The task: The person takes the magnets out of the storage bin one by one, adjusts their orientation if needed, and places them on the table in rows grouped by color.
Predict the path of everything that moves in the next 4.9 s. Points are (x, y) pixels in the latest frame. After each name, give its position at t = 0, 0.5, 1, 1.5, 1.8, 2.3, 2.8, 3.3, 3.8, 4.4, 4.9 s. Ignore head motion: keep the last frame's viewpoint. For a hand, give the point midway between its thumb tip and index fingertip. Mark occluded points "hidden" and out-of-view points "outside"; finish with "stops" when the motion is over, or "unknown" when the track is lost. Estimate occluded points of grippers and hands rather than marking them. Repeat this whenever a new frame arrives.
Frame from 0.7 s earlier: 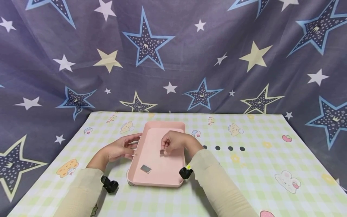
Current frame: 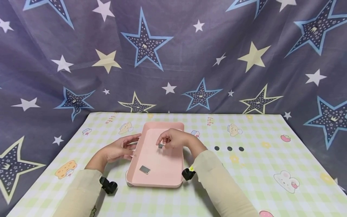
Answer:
silver rectangular magnet: (160, 146) (163, 144) (169, 140) (178, 138) (182, 140) (186, 144) (194, 146) (203, 154) (209, 160) (212, 160) (212, 160)
right hand: (158, 145) (160, 145) (164, 140) (173, 138) (176, 138) (181, 140) (189, 143) (197, 151) (203, 157) (206, 160) (207, 160)

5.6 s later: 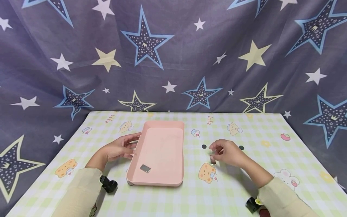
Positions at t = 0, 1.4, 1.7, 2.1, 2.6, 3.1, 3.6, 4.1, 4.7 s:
right hand: (206, 153) (187, 148) (179, 145) (172, 142) (160, 144) (149, 151) (142, 154) (142, 159) (139, 166)

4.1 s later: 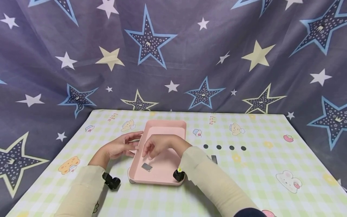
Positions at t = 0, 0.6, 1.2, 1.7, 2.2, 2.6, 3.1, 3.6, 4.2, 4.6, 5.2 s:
silver rectangular magnet: (147, 167) (147, 167) (149, 162) (151, 161) (151, 158) (151, 153) (153, 146) (159, 144) (170, 141) (177, 142) (190, 144)
right hand: (143, 157) (141, 164) (145, 161) (147, 161) (147, 156) (146, 149) (149, 142) (154, 140) (165, 137) (172, 139) (185, 140)

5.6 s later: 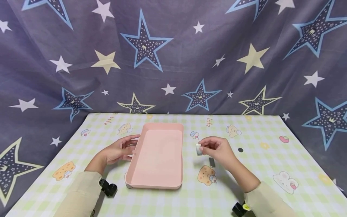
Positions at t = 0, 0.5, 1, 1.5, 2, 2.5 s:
silver rectangular magnet: (199, 149) (216, 153) (229, 157) (232, 162) stops
right hand: (195, 145) (211, 148) (223, 154) (227, 157) (227, 161) (228, 160)

